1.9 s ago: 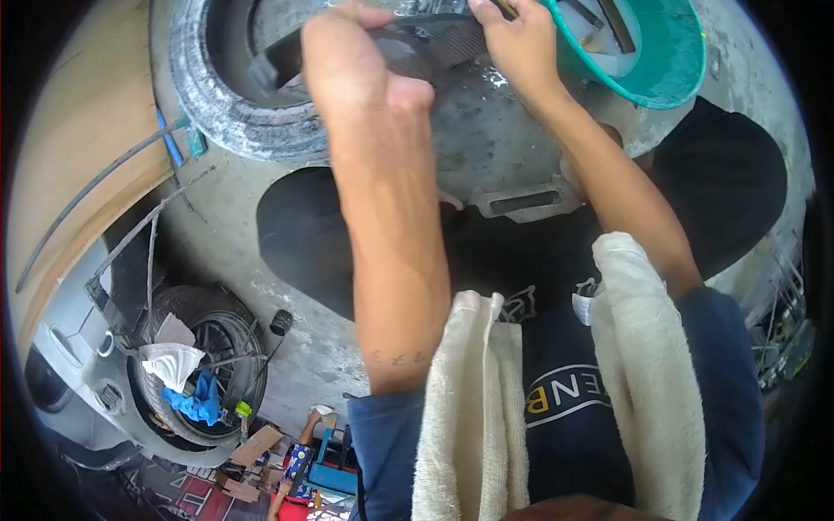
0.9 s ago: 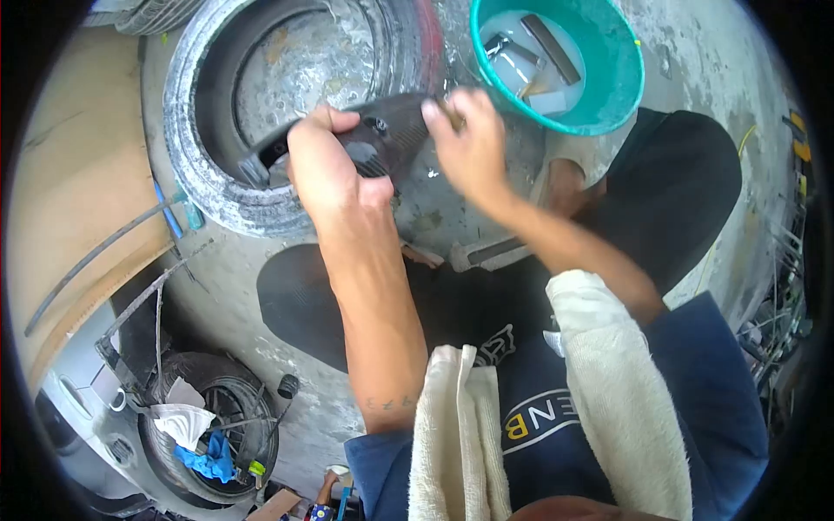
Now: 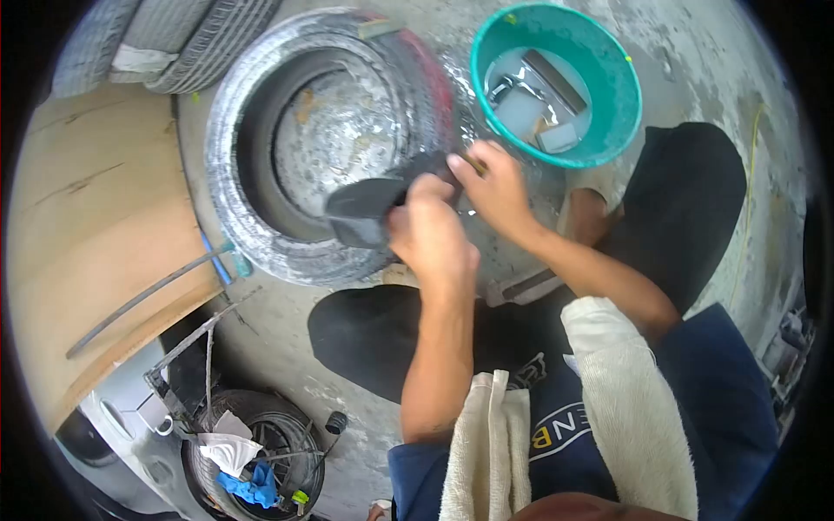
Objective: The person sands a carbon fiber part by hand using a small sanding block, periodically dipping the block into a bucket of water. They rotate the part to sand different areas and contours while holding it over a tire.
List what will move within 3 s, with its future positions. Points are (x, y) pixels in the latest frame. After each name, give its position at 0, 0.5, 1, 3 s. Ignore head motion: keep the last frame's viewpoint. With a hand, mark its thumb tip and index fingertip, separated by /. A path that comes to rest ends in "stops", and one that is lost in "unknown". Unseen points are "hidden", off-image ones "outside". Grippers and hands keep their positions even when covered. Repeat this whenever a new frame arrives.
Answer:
carbon fiber cover: (391, 195) (332, 239) (294, 301) (337, 283)
small red sanding block wrapped in sandpaper: (474, 164) (513, 85) hidden hidden
left hand: (433, 176)/(438, 179) (377, 254)/(373, 244) (358, 341)/(361, 331) (324, 276)/(322, 262)
right hand: (454, 152)/(472, 162) (512, 85)/(523, 84) (535, 112)/(533, 109) unknown

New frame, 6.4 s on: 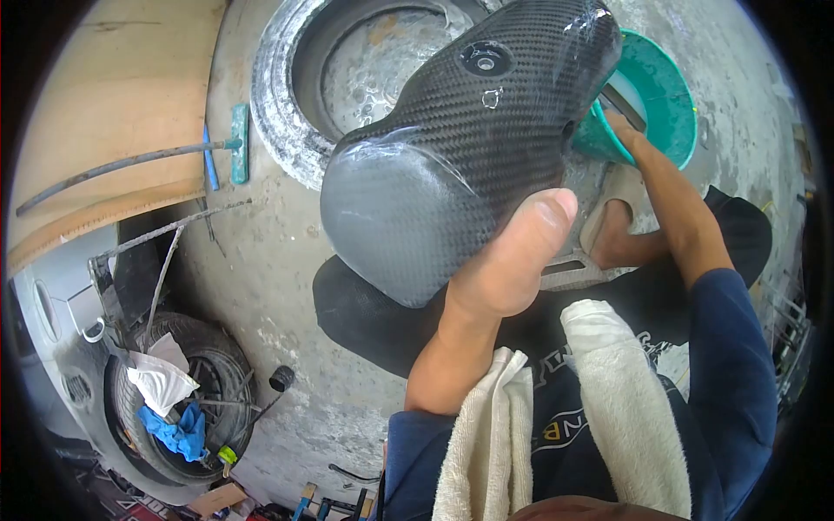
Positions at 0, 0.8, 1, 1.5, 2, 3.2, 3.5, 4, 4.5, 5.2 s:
carbon fiber cover: (463, 146) (472, 133) (468, 125) (506, 150) (512, 149) (509, 158) (508, 153) (505, 168) (498, 183) (493, 187)
small red sanding block wrapped in sandpaper: hidden hidden (603, 89) (551, 123) (542, 124) (540, 163) (544, 168) (532, 135) (526, 148) (518, 130)
left hand: (546, 206)/(560, 172) (533, 194)/(546, 163) (509, 148)/(492, 133) (504, 135)/(499, 135) (503, 132)/(498, 128) (503, 140)/(499, 131) (496, 147)/(493, 136) (501, 164)/(499, 154) (500, 188)/(503, 174) (512, 193)/(514, 185)

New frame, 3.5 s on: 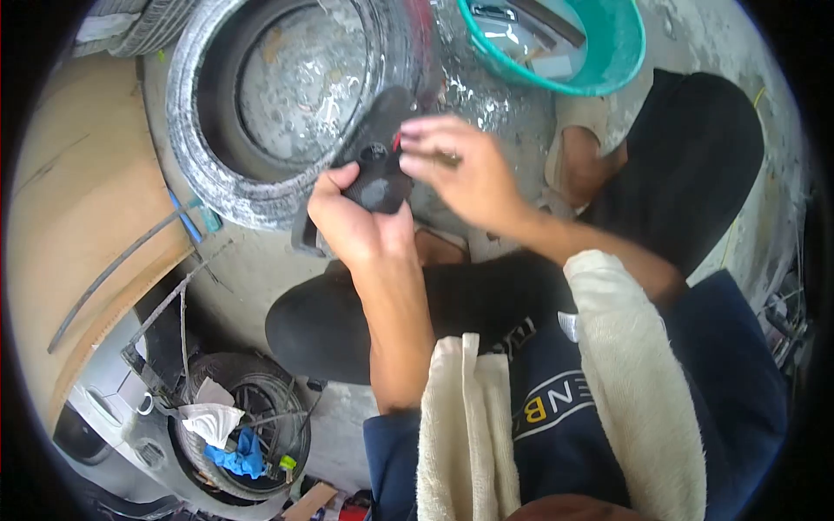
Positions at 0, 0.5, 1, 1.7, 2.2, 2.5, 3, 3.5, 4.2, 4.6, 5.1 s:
carbon fiber cover: (370, 156) (380, 169) (394, 175) (405, 172) (408, 167) (412, 166) (414, 170) (409, 177) (409, 154) (404, 163) (406, 161)
small red sanding block wrapped in sandpaper: (424, 150) (411, 110) (413, 125) (401, 108) (400, 96) (381, 95) (382, 125) (384, 154) (382, 80) (399, 145) (396, 91)
left hand: (350, 160)/(350, 144) (371, 167)/(370, 155) (395, 182)/(400, 161) (423, 173)/(426, 162) (424, 176)/(429, 164) (429, 179)/(433, 167) (419, 172)/(452, 167) (412, 168)/(443, 165) (418, 170)/(441, 181) (402, 171)/(416, 164) (413, 178)/(419, 176)
right hand: (408, 156)/(408, 137) (401, 119)/(406, 110) (410, 131)/(406, 119) (406, 112)/(397, 106) (395, 95)/(391, 90) (377, 100)/(375, 91) (396, 123)/(384, 124) (396, 159)/(380, 154) (398, 105)/(389, 100) (404, 150)/(402, 148) (410, 105)/(399, 91)

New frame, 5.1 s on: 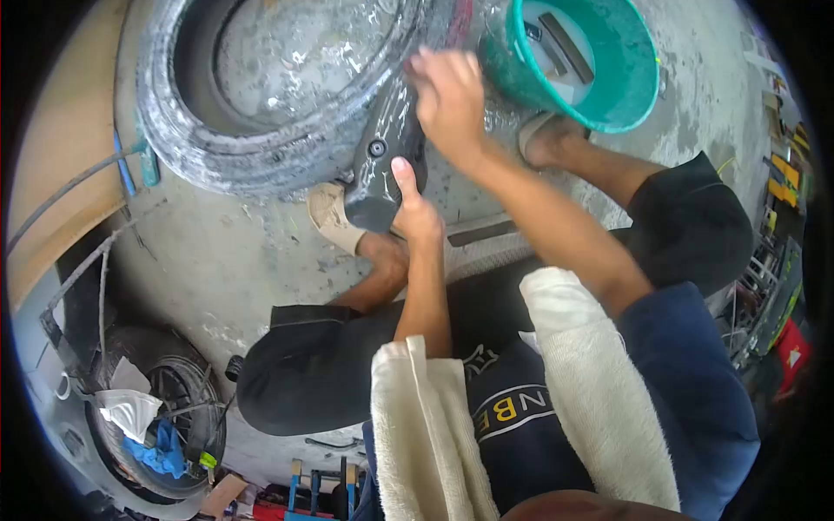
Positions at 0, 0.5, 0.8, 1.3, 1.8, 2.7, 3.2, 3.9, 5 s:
carbon fiber cover: (390, 146) (387, 147) (387, 146) (389, 145) (402, 124) (391, 120) (411, 107) (369, 112) (355, 203)
small red sanding block wrapped in sandpaper: (417, 68) (416, 80) (416, 87) (415, 100) (469, 25) (458, 61) (506, 28) (513, 12) hidden
left hand: (397, 165)/(396, 165) (393, 154)/(393, 151) (395, 153)/(406, 166) (385, 155)/(382, 142) (382, 138)/(389, 135) (368, 104)/(370, 99) (344, 116)/(376, 100) (423, 197)/(409, 185) (289, 280)/(326, 232)
right hand: (426, 87)/(422, 69) (414, 77)/(411, 62) (405, 62)/(401, 49) (415, 102)/(414, 98) (450, 31)/(458, 16) (445, 62)/(455, 54) (475, 28)/(462, 20) outside (573, 18)/outside

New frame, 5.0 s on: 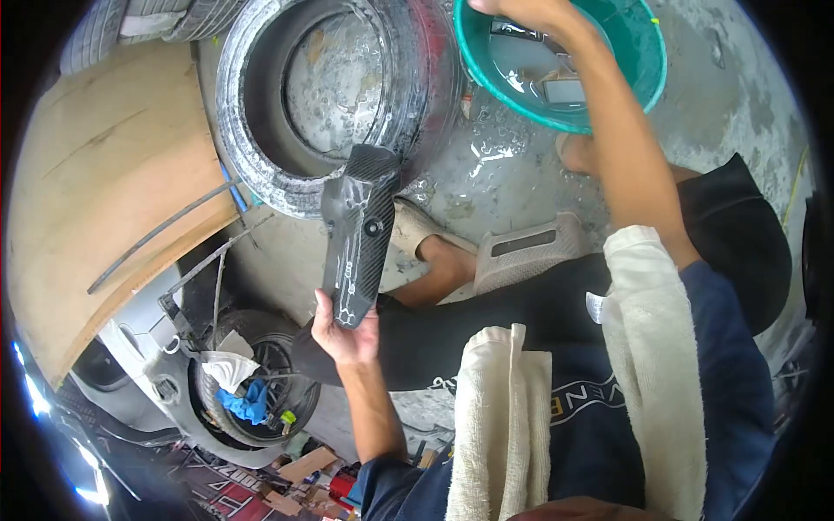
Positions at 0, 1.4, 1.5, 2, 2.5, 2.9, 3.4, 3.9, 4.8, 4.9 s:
carbon fiber cover: (358, 234) (366, 216) (367, 216) (378, 212) (386, 205) (387, 202) (384, 208) stops
small red sanding block wrapped in sandpaper: hidden (361, 225) (368, 229) (372, 223) (387, 210) (387, 247) (387, 227) (394, 200) (393, 217) (405, 175)
left hand: (311, 285)/(339, 255) (360, 239)/(362, 204) (361, 241)/(366, 207) (364, 242)/(377, 209) (362, 244)/(372, 209) (360, 244)/(378, 210) (359, 244)/(373, 213) (359, 248)/(369, 217) stops
right hand: (498, 22)/outside (367, 231)/(359, 226) (373, 228)/(363, 223) (387, 232)/(376, 235) (406, 215)/(383, 217) (407, 241)/(387, 242) (402, 224)/(391, 233) (405, 219)/(402, 219) (396, 221)/(395, 211) (398, 202)/(397, 193)

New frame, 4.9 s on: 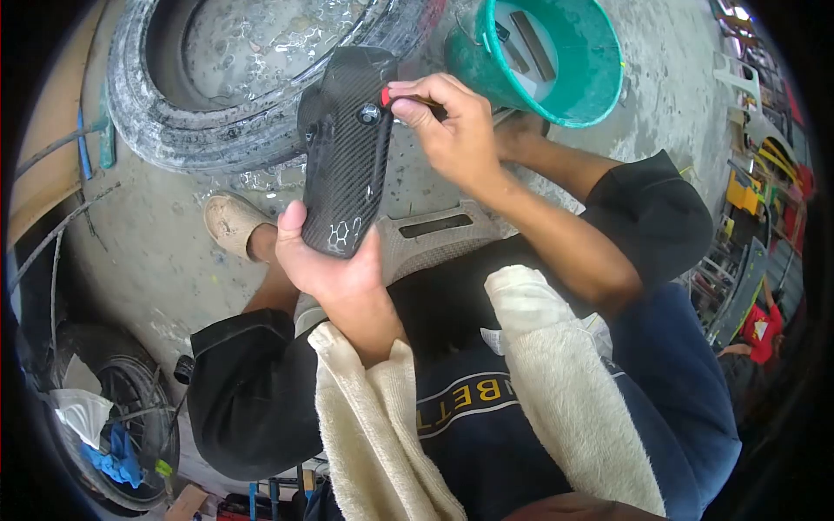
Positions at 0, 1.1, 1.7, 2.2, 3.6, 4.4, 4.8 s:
carbon fiber cover: (347, 150) (341, 155) (334, 161) (329, 167) (322, 173) (344, 165) (348, 167)
small red sanding block wrapped in sandpaper: (412, 104) (368, 61) (371, 51) (377, 44) (393, 56) (530, 46) (527, 22)
left hand: (286, 204)/(315, 162) (296, 191)/(319, 149) (301, 194)/(315, 145) (305, 197)/(319, 146) (300, 201)/(312, 149) (273, 211)/(309, 152) (275, 172)/(303, 143)
right hand: (384, 137)/(388, 125) (355, 78)/(365, 68) (352, 56)/(362, 48) (365, 60)/(373, 50) (359, 54)/(378, 50) (500, 27)/(509, 32) (510, 12)/(511, 1)

